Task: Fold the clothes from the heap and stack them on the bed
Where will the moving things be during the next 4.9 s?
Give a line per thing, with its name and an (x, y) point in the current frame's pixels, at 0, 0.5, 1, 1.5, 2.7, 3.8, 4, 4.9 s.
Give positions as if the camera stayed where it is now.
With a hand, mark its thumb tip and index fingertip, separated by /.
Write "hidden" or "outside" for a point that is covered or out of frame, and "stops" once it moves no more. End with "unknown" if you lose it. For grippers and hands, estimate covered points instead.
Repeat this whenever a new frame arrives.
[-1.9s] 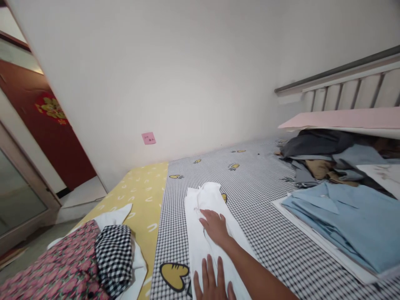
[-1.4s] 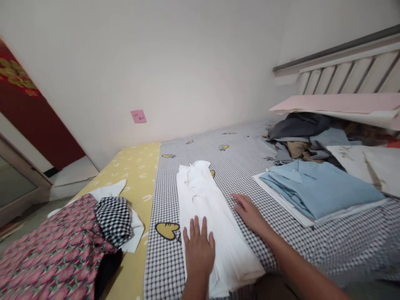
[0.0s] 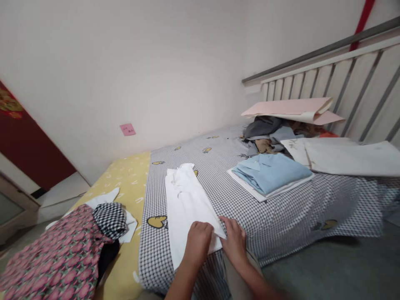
white blouse with ties: (190, 212) (191, 211) (191, 213) (191, 213) (191, 213) (191, 213) (192, 216) (191, 222)
left hand: (209, 233)/(213, 233) (214, 242)/(213, 244) (177, 265)/(184, 250) (184, 237)/(184, 223) outside/(200, 283) (176, 253)/(187, 237) (182, 252)/(190, 238) unknown
right hand: (224, 232)/(219, 220) (228, 242)/(220, 240) (230, 232)/(225, 231) (203, 213)/(202, 216) (222, 264)/(210, 262) (229, 234)/(213, 225) (217, 238)/(207, 230) unknown

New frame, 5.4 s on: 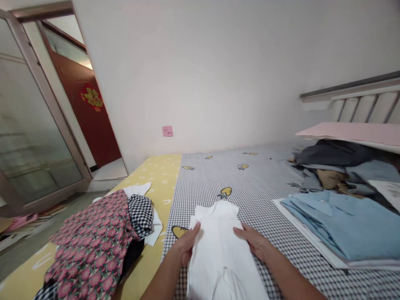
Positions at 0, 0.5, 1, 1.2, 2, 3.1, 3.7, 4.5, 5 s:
white blouse with ties: (221, 254) (221, 257) (222, 258) (218, 258) (217, 258) (221, 223) (233, 275) (225, 292) (221, 268)
left hand: (201, 220)/(209, 228) (200, 230)/(200, 228) (192, 231)/(202, 237) (198, 259)/(199, 250) (194, 280)/(184, 263) (173, 214)/(182, 205) outside outside (187, 229)/(187, 223)
right hand: (233, 227)/(229, 224) (234, 227)/(232, 223) (236, 224)/(237, 210) (215, 239)/(211, 224) outside/(211, 253) (229, 226)/(218, 207) outside unknown

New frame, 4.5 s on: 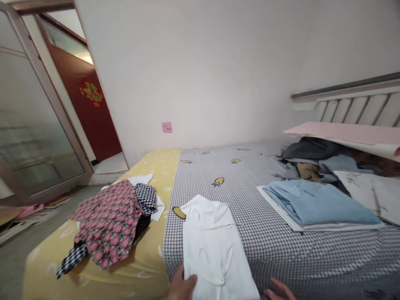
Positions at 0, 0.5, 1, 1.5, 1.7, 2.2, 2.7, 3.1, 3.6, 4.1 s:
white blouse with ties: (214, 248) (212, 233) (212, 227) (213, 237) (213, 242) (215, 248) (215, 248) (216, 247) (221, 258) (224, 294)
left hand: (197, 279)/(192, 268) (186, 207)/(186, 203) (199, 203)/(196, 197) (191, 217)/(191, 215) (194, 215)/(191, 217) (193, 216)/(193, 226) (189, 216)/(184, 219) (192, 241)/(191, 216) (190, 295)/(191, 286) (195, 297)/(195, 295)

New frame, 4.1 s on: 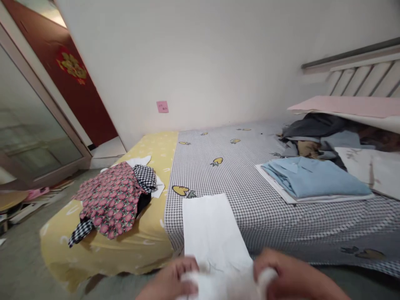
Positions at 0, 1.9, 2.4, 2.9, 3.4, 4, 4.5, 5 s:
white blouse with ties: (219, 254) (210, 203) (207, 191) (209, 192) stops
left hand: (193, 258)/(193, 256) (195, 196)/(189, 193) (176, 203)/(178, 207) unknown
right hand: (253, 276)/(245, 266) (214, 173)/(215, 169) (237, 178)/(237, 178) (234, 194)/(235, 185) (203, 191)/(201, 182) (203, 192)/(203, 183) (204, 193)/(204, 184) (207, 191)/(209, 182)

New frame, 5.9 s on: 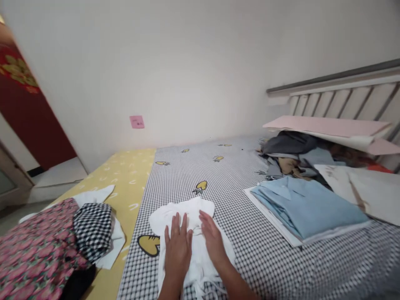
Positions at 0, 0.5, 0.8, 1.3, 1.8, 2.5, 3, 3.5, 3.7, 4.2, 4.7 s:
white blouse with ties: (194, 242) (194, 242) (191, 241) (196, 240) (195, 242) (194, 238) (195, 241) (191, 236) (192, 236) (192, 233) (190, 233)
left hand: (187, 230)/(185, 215) (185, 227)/(182, 214) (185, 228)/(181, 215) (185, 229)/(182, 216) (186, 231)/(184, 220) (187, 232)/(187, 225) (182, 234)/(183, 223) (166, 213)/(165, 205) (167, 219)/(166, 204) (165, 216)/(169, 214) (170, 212)/(168, 216)
right hand: (203, 226)/(200, 214) (226, 240)/(227, 234) (216, 236)/(209, 230) (222, 221)/(218, 217) (201, 206)/(205, 206) (200, 203)/(199, 200) (204, 208)/(205, 207) (206, 203)/(206, 204) (207, 202)/(208, 204) (208, 201)/(209, 203) (205, 202)/(208, 194)

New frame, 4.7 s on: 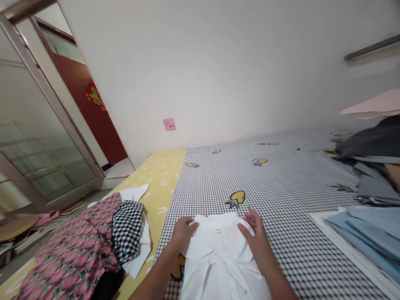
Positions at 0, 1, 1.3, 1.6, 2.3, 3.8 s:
white blouse with ties: (221, 260) (220, 261) (220, 261) (221, 258) (221, 259) (227, 269)
left hand: (198, 224)/(195, 228) (177, 213)/(178, 206) (185, 219)/(184, 217) (201, 232)/(200, 224) (191, 228)/(192, 227) (207, 263)/(205, 242)
right hand: (242, 222)/(246, 210) (236, 226)/(238, 213) (241, 222)/(242, 212) (238, 223)/(240, 214) (238, 224)/(239, 222) (234, 232)/(231, 216)

